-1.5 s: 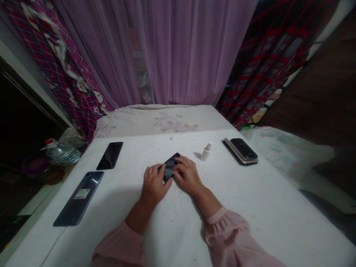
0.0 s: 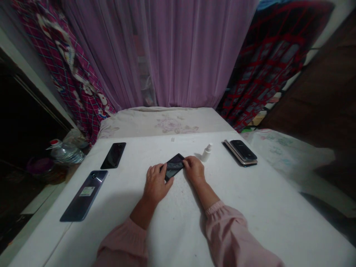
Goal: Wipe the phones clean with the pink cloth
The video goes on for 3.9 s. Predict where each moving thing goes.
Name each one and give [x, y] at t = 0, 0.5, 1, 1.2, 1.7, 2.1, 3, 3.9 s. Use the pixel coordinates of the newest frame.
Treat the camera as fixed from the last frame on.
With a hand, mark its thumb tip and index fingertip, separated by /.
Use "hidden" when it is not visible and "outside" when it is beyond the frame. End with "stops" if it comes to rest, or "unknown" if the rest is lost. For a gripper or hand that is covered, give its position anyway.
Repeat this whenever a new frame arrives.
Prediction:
small black smartphone: [173, 167] [172, 168] [172, 173] [177, 177] [178, 175] stops
small pink cloth: [184, 162] [182, 162] [184, 169] [183, 171] [184, 183] [182, 170] [186, 186] [198, 181]
left hand: [170, 177]/[168, 165] [170, 177]/[163, 165] [171, 185]/[161, 174] [174, 195]/[168, 183] [177, 192]/[180, 182] [178, 191]/[180, 182] [178, 191]/[180, 181] [164, 174]/[171, 166]
right hand: [185, 160]/[183, 161] [183, 162]/[180, 159] [186, 172]/[181, 168] [186, 171]/[182, 168] [190, 188]/[181, 183] [187, 174]/[179, 170] [191, 189]/[183, 188] [202, 178]/[198, 176]

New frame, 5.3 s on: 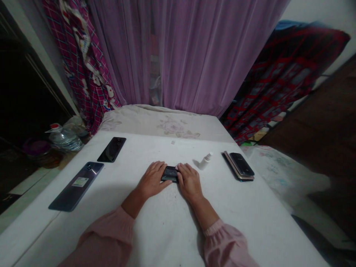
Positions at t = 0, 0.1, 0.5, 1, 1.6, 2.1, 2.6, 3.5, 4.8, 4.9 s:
small pink cloth: [177, 168] [177, 168] [177, 172] [178, 176] [178, 177] [178, 174] [177, 168] [178, 177] [189, 179] [187, 178]
left hand: [171, 180]/[169, 166] [171, 181]/[169, 166] [171, 181]/[168, 166] [171, 180]/[168, 165] [171, 180]/[167, 166] [172, 180]/[168, 165] [172, 180]/[168, 166] [171, 180]/[168, 165] [160, 186]/[159, 171] [161, 189]/[159, 173]
right hand: [178, 173]/[176, 166] [178, 175]/[176, 167] [178, 180]/[176, 170] [179, 185]/[177, 174] [180, 186]/[178, 174] [179, 185]/[178, 173] [177, 175]/[177, 165] [177, 188]/[177, 175] [192, 183]/[190, 175] [191, 182]/[188, 174]

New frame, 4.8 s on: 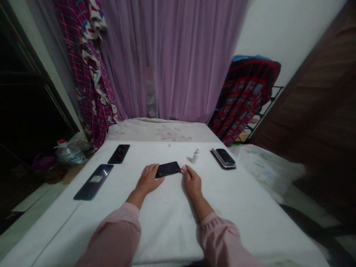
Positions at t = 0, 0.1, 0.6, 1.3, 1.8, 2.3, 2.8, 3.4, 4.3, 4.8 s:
small pink cloth: [184, 169] [182, 169] [174, 167] [174, 167] [179, 164] [174, 163] [173, 166] [174, 166] [174, 164] [173, 162]
left hand: [162, 177]/[160, 165] [162, 179]/[160, 167] [164, 179]/[159, 165] [162, 177]/[160, 165] [162, 177]/[160, 164] [159, 174]/[159, 162] [166, 168]/[165, 159] stops
right hand: [186, 171]/[184, 166] [185, 171]/[182, 165] [176, 173]/[172, 166] [173, 175]/[172, 166] [179, 171]/[177, 163] [176, 164]/[172, 161] [175, 167]/[171, 166] [175, 164]/[173, 168] [174, 164]/[173, 165] [173, 162]/[172, 162]

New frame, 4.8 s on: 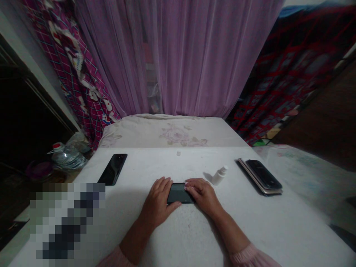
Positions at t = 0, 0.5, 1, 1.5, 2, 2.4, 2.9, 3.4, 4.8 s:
small pink cloth: [186, 186] [187, 184] [188, 195] [185, 186] [186, 192] [188, 195] [185, 184] [190, 197] [191, 197]
right hand: [186, 186]/[184, 186] [188, 183]/[185, 182] [187, 192]/[185, 196] [185, 184]/[182, 184] [186, 189]/[183, 191] [185, 194]/[184, 196] [185, 183]/[182, 184] [186, 198]/[185, 199] [187, 198]/[186, 199]

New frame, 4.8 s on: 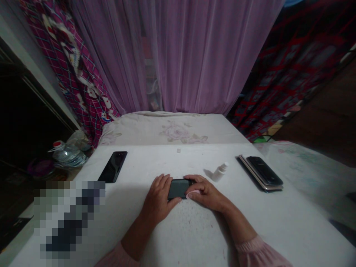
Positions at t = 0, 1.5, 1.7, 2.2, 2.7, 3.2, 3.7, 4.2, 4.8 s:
small pink cloth: [191, 194] [186, 186] [186, 181] [190, 193] [186, 186] [186, 184] [189, 191] [188, 188] [187, 183]
right hand: [187, 195]/[186, 196] [185, 184]/[182, 185] [185, 180]/[182, 181] [187, 194]/[186, 195] [185, 184]/[182, 185] [186, 182]/[183, 182] [187, 192]/[186, 193] [187, 187]/[185, 189] [187, 181]/[183, 181]

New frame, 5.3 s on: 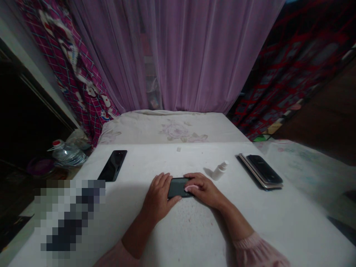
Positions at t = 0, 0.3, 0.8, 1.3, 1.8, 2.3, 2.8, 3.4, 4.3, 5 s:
small pink cloth: [189, 188] [192, 192] [186, 182] [187, 184] [191, 192] [186, 181] [187, 182] [188, 187] [189, 183] [188, 184]
right hand: [187, 187]/[185, 189] [187, 195]/[185, 195] [186, 180]/[183, 181] [186, 182]/[183, 183] [186, 194]/[185, 194] [186, 180]/[182, 180] [187, 181]/[184, 182] [186, 186]/[184, 188] [189, 181]/[186, 183] [187, 182]/[185, 184]

